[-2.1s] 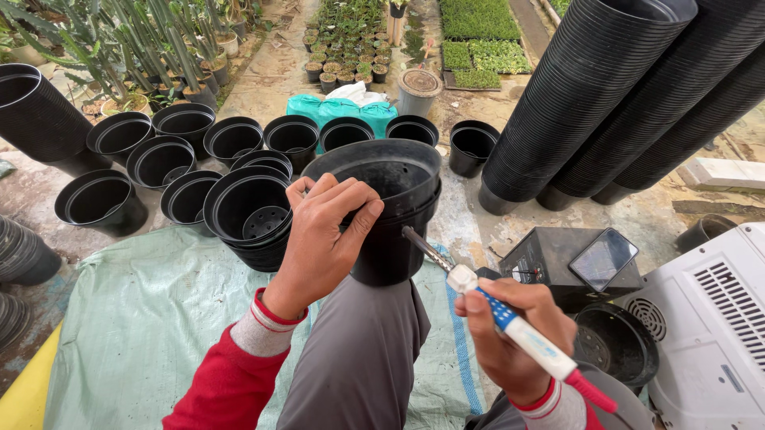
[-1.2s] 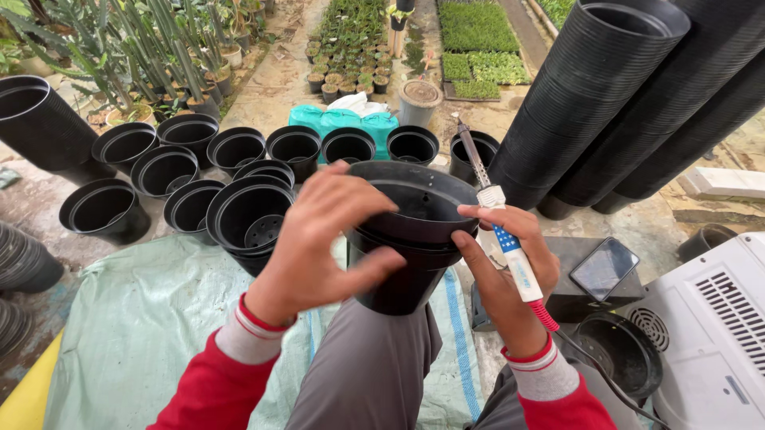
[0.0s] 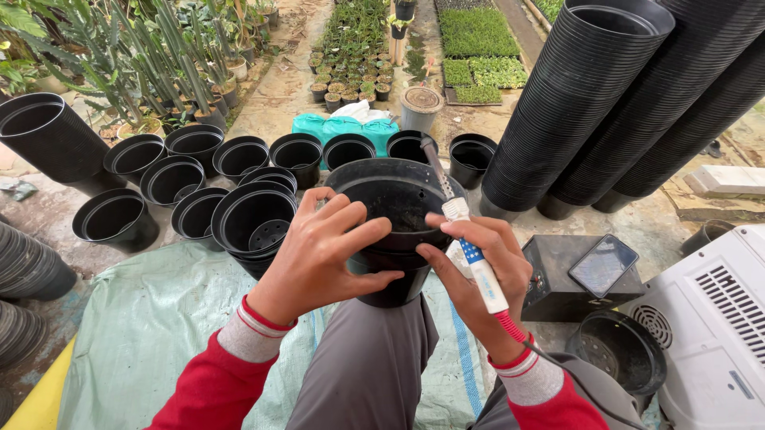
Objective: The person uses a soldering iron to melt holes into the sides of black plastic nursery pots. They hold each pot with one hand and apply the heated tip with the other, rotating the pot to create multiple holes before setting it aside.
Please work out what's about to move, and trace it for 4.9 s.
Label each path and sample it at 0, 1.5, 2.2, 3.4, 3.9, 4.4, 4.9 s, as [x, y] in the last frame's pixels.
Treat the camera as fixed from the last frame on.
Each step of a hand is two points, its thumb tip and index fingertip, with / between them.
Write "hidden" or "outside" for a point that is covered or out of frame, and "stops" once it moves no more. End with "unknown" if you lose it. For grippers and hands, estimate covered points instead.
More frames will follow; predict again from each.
soldering iron: [469, 245] [480, 317] [475, 315] [528, 223] [460, 249] [524, 321] [492, 313]
dusty grey-black plastic pot: [388, 205] [361, 202] [357, 202] [391, 219] [391, 203] [375, 199] [375, 199]
black plastic pot: [390, 270] [362, 258] [362, 257] [371, 285] [375, 267] [378, 256] [377, 257]
left hand: [392, 273]/[382, 232] [376, 253]/[353, 215] [375, 257]/[353, 225] [349, 285]/[337, 241] [392, 287]/[394, 227] [388, 255]/[355, 219] [388, 254]/[353, 225]
right hand: [425, 251]/[448, 228] [475, 300]/[486, 298] [458, 294]/[473, 294] [496, 229]/[512, 207] [424, 255]/[441, 227] [550, 315]/[548, 305] [500, 300]/[508, 303]

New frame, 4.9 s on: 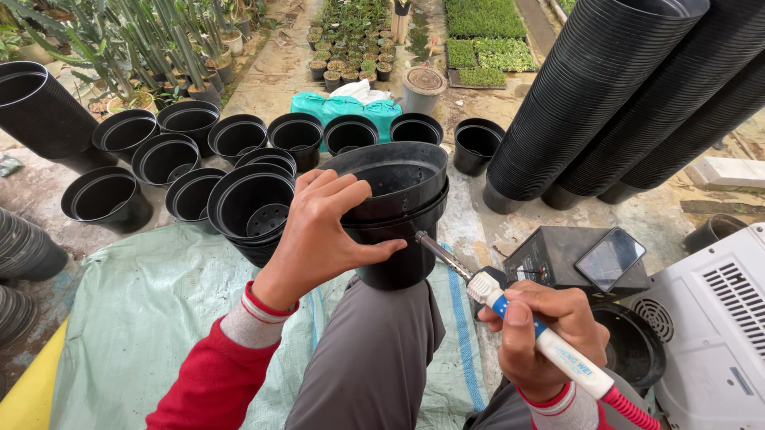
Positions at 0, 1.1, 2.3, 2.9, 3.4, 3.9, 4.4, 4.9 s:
soldering iron: [507, 308] [487, 300] [580, 252] [571, 248] [571, 249] [598, 270] [620, 311] [580, 290]
dusty grey-black plastic pot: [385, 185] [381, 186] [206, 146] [237, 189] [225, 183] [128, 147] [193, 192] hidden
black plastic pot: [393, 250] [390, 246] [248, 185] [262, 220] [260, 205] stops
left hand: [397, 244]/[361, 212] [392, 246]/[360, 210] [249, 209]/[238, 192] [267, 221]/[262, 213] [258, 213]/[247, 214] [173, 163]/[158, 152] [215, 231]/[221, 200] unknown
right hand: [517, 295]/[523, 298] [476, 282]/[493, 287] [606, 240]/[595, 253] [592, 235]/[583, 250] [593, 236]/[585, 255] [616, 250]/[604, 260] [643, 302]/[634, 306] [593, 281]/[582, 284]

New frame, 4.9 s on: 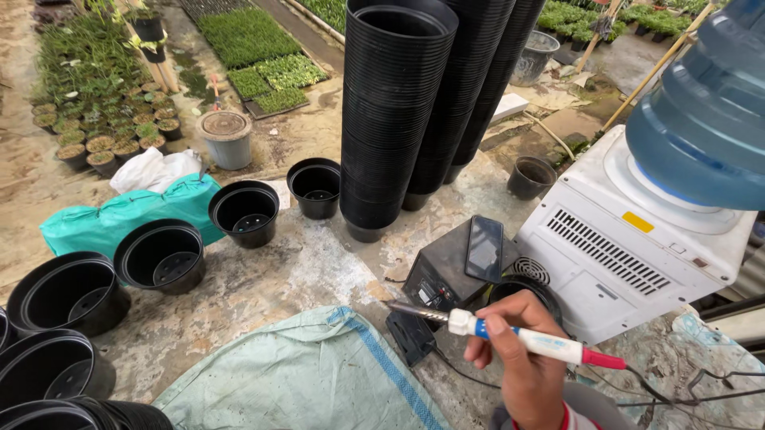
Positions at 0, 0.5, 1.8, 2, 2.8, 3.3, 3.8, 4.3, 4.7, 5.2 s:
soldering iron: [488, 328] [427, 312] [495, 370] [500, 358] [527, 363] [529, 372] [534, 380] [523, 427] outside outside
dusty grey-black plastic pot: hidden hidden [188, 392] [179, 392] [173, 399] [136, 429] outside [165, 420] [174, 416] [167, 421]
right hand: [494, 316]/[484, 319] [424, 294]/[420, 299] [522, 365]/[500, 343] [526, 349]/[502, 334] [555, 358]/[533, 336] [564, 379]/[536, 342] [563, 392]/[537, 348] [520, 417]/[525, 387] outside/[478, 427] outside

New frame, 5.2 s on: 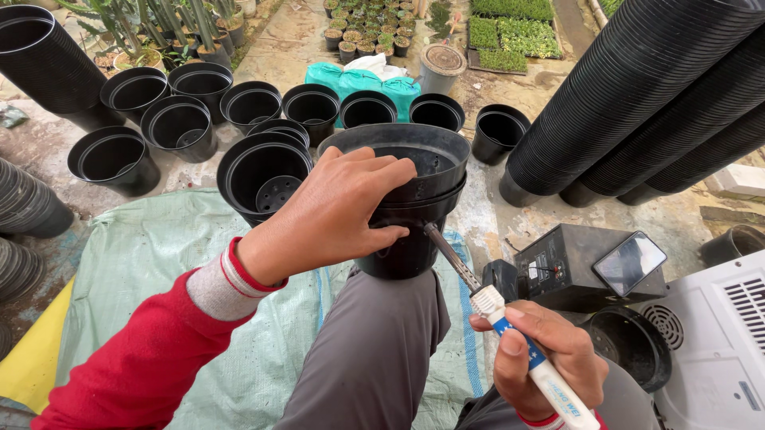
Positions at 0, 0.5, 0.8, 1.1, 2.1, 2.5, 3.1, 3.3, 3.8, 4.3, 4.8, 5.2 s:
soldering iron: [508, 328] [507, 325] [504, 317] [505, 304] [623, 258] [545, 181] [529, 215] [528, 220] [537, 207] [558, 194] [559, 198] [551, 224]
dusty grey-black plastic pot: [397, 165] [397, 163] [395, 161] [390, 161] [403, 158] [435, 170] [441, 168] [442, 169] [436, 160] [436, 162] [431, 159] [427, 159]
black plastic pot: [399, 236] [398, 238] [397, 235] [395, 233] [406, 230] [431, 247] [437, 246] [436, 246] [424, 222] [392, 212] [382, 212] [429, 224]
left hand: [400, 236]/[402, 187] [400, 239]/[405, 188] [400, 236]/[418, 177] [399, 233]/[421, 170] [383, 236]/[356, 176] [395, 216]/[363, 176] [445, 249]/[447, 197] [443, 250]/[443, 203] [465, 233]/[479, 170] [476, 239]/[505, 179] [478, 235]/[460, 171] [453, 220]/[409, 170]
right hand: [511, 326]/[523, 309] [508, 321]/[520, 305] [503, 308]/[517, 304] [497, 292]/[511, 294] [645, 262]/[629, 238] [505, 181]/[526, 155] [487, 201]/[502, 181] [484, 206]/[501, 189] [496, 200]/[515, 180] [510, 192]/[539, 170] [508, 192]/[536, 171] [524, 211]/[538, 194]

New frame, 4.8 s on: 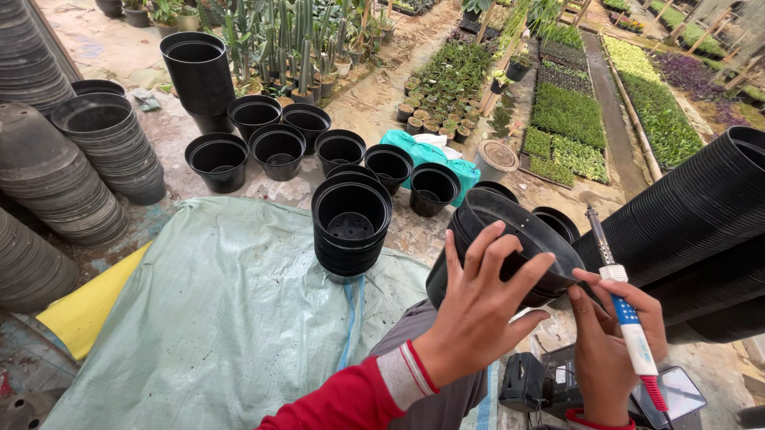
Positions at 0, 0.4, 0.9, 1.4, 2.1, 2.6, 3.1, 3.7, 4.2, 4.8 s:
soldering iron: [624, 307] [616, 327] [606, 410] [597, 402] [569, 389] [566, 388] [565, 384] [569, 379] [568, 376] [654, 314]
dusty grey-black plastic pot: [516, 241] [518, 240] [493, 230] [493, 231] [491, 227] [493, 229] [495, 228] [495, 228] [496, 230] [550, 270]
black plastic pot: [460, 272] [507, 295] [484, 291] [483, 291] [479, 290] [481, 292] [482, 293] [482, 292] [482, 292] [520, 328]
left hand: [545, 318]/[549, 259] [525, 297]/[504, 245] [493, 279]/[462, 232] [491, 280]/[464, 237] [492, 278]/[466, 235] [497, 280]/[473, 238] [499, 282]/[474, 240] [492, 269]/[472, 241] [489, 263]/[473, 245] [487, 235]/[494, 238]
right hand: [576, 289]/[607, 279] [593, 309]/[609, 297] [634, 415]/[633, 398] [621, 402]/[612, 390] [587, 387]/[580, 382] [577, 382]/[575, 376] [576, 377]/[575, 374] [574, 365]/[571, 367] [572, 358]/[569, 365] [628, 312]/[637, 296]

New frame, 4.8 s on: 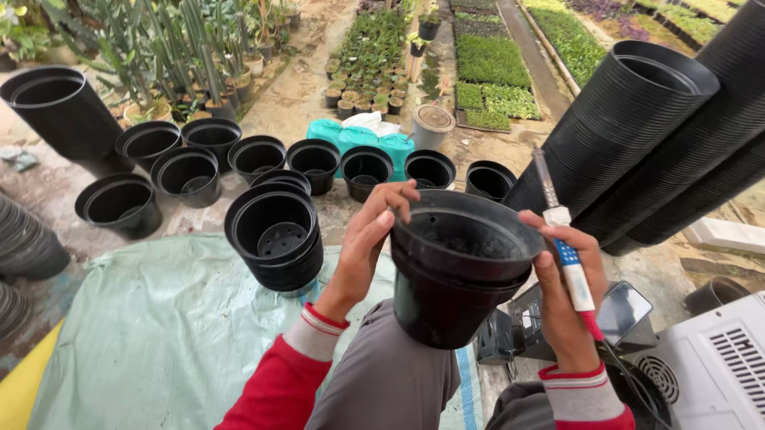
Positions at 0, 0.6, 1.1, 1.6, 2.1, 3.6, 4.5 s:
soldering iron: [567, 248] [577, 270] [572, 272] [568, 275] [578, 294] [535, 373] [532, 345]
dusty grey-black plastic pot: [464, 234] [477, 233] [467, 229] [461, 230] [453, 225] [416, 216] [416, 215]
black plastic pot: [448, 301] [428, 282] [418, 275] [412, 272] [451, 282] [422, 285] [423, 281]
left hand: [390, 218]/[403, 217] [516, 327]/[533, 290] [515, 317]/[529, 271] [505, 307]/[501, 265] [474, 290]/[451, 241] [433, 271]/[386, 227] [405, 245]/[396, 233]
right hand: [544, 254]/[549, 235] [551, 265]/[559, 259] [544, 266]/[553, 260] [529, 270]/[540, 262] [554, 282]/[558, 264] [558, 366]/[549, 360] [542, 325]/[534, 332]

